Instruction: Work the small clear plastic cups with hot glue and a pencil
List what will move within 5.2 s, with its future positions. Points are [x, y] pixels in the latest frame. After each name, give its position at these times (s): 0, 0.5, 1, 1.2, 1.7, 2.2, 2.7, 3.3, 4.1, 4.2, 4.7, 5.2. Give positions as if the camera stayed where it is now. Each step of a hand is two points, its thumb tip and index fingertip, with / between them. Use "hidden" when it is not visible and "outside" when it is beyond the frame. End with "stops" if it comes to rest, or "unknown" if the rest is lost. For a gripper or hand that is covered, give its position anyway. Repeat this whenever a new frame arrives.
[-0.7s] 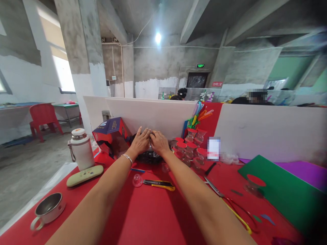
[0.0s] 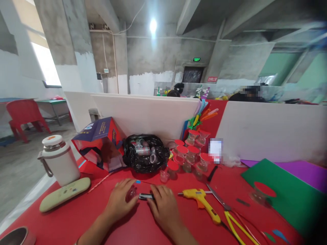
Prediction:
small clear plastic cup: [132, 194] [132, 194] [131, 190] [130, 188] [131, 189] [132, 188] [130, 187] [128, 189] [129, 188] [129, 189] [130, 188] [132, 190]
left hand: [136, 195]/[137, 182] [134, 198]/[136, 186] [132, 195]/[134, 188] [130, 192]/[134, 182] [134, 193]/[135, 186] [133, 193]/[135, 183] [134, 192]/[133, 184] [133, 193]/[131, 187] [133, 193]/[132, 185] [132, 193]/[132, 185] [133, 193]/[132, 184] [135, 196]/[137, 184]
right hand: [150, 197]/[150, 187] [152, 199]/[151, 193] [152, 198]/[151, 195] [153, 197]/[152, 192] [153, 197]/[152, 192] [153, 197]/[152, 191] [153, 196]/[153, 191] [153, 196]/[152, 190] [154, 195]/[152, 190] [154, 195]/[152, 190] [152, 197]/[150, 189] [151, 197]/[149, 189]

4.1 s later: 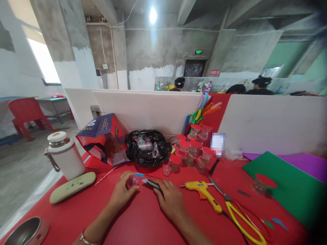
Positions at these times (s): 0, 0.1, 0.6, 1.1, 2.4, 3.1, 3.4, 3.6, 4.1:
small clear plastic cup: [132, 182] [133, 183] [134, 182] [136, 184] [145, 190] [146, 191] stops
yellow and black utility knife: [154, 184] [154, 186] [153, 186] [152, 186] [166, 189] stops
left hand: [137, 186]/[136, 179] [136, 186]/[135, 178] [137, 186]/[136, 178] [139, 189]/[140, 178] [151, 194]/[149, 181] [147, 192]/[144, 181] [147, 193]/[144, 178] stops
right hand: [157, 188]/[155, 183] [157, 188]/[155, 183] [155, 190]/[153, 182] [154, 190]/[152, 182] [147, 195]/[146, 179] [145, 199]/[145, 184] stops

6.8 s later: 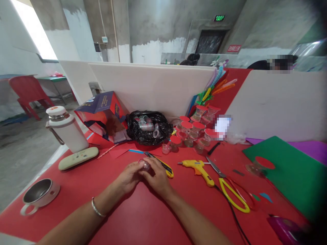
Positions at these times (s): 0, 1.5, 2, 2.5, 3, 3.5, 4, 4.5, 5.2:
small clear plastic cup: [145, 165] [138, 158] [140, 156] [134, 150] [126, 150] [132, 151] [133, 152] [134, 152] [137, 156]
yellow and black utility knife: [162, 163] [162, 163] [162, 163] [148, 162] [148, 163] [147, 162] [150, 164] [146, 153] [146, 152]
left hand: [145, 164]/[147, 166] [144, 165]/[145, 166] [140, 158]/[142, 159] [137, 154]/[139, 153] [138, 159]/[133, 151] [139, 159]/[137, 152] [139, 159]/[137, 152] [139, 161]/[139, 153] [142, 165]/[142, 157]
right hand: [142, 170]/[142, 160] [143, 168]/[140, 159] [146, 165]/[145, 154] [153, 159]/[152, 152] [150, 166]/[153, 160] [146, 167]/[150, 162] [151, 168]/[151, 164] [148, 157]/[148, 153] [158, 146]/[158, 143]

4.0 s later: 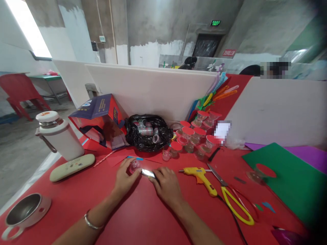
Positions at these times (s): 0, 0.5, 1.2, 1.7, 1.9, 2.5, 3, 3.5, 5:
small clear plastic cup: [134, 166] [136, 167] [138, 171] [139, 173] [138, 174] [136, 168] [138, 172] [133, 173] [133, 173]
small clear plastic cup: [167, 154] [167, 154] [164, 156] [162, 158] [162, 158] [146, 172] [152, 175] hidden hidden
yellow and black utility knife: [151, 174] [146, 163] stops
left hand: [139, 168]/[136, 160] [139, 170]/[139, 161] [141, 174]/[142, 165] [143, 178]/[144, 167] [143, 178]/[144, 168] [139, 171]/[139, 162] [140, 174]/[139, 163] [128, 169]/[124, 163] [125, 176]/[121, 172]
right hand: [151, 177]/[152, 172] [148, 165]/[148, 160] [158, 153]/[158, 150] [164, 154]/[164, 156] [163, 156]/[164, 156] [148, 165]/[151, 176] [153, 163]/[154, 168] [141, 175]/[141, 183] [133, 182]/[132, 186]

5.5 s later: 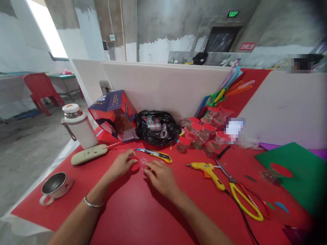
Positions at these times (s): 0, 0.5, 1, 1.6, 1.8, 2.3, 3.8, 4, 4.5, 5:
red paper disc: [134, 164] [143, 182] [145, 183] [144, 163] [143, 161] [143, 162] [151, 185] [157, 178] [173, 172] [171, 173]
left hand: [136, 160]/[133, 161] [147, 176]/[137, 180] [150, 178]/[137, 178] [145, 158]/[139, 166] [142, 156]/[137, 165] [141, 157]/[138, 165] [156, 179]/[154, 180] [156, 176]/[154, 181] [156, 180]/[154, 179] [162, 184]/[160, 168]
right hand: [146, 170]/[143, 167] [154, 170]/[155, 158] [162, 171]/[158, 163] [144, 194]/[141, 190] outside [148, 193]/[144, 186] [154, 184]/[145, 175] [162, 181]/[157, 178] [176, 163]/[172, 166] [175, 164]/[174, 161]

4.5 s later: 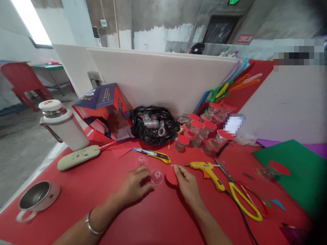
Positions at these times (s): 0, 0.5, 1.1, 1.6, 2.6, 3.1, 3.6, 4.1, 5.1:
small clear plastic cup: [143, 161] [143, 161] [143, 161] [140, 160] [138, 161] [132, 161] stops
small clear plastic cup: [157, 177] [157, 179] [152, 176] [152, 180] [152, 180] [153, 181] [151, 179] [148, 176] [150, 176]
left hand: [154, 185]/[152, 183] [160, 188]/[158, 170] [152, 178]/[151, 173] [140, 167]/[141, 166] [139, 163]/[142, 156] [155, 186]/[155, 171] [153, 183]/[154, 172] [150, 179]/[152, 169] [153, 180]/[153, 170]
right hand: [175, 166]/[170, 167] [175, 167]/[172, 162] [169, 172]/[165, 167] [167, 175]/[162, 173] [166, 176]/[161, 173] [168, 175]/[162, 172] [173, 173]/[167, 169] [169, 178]/[167, 179] [190, 167]/[186, 162]

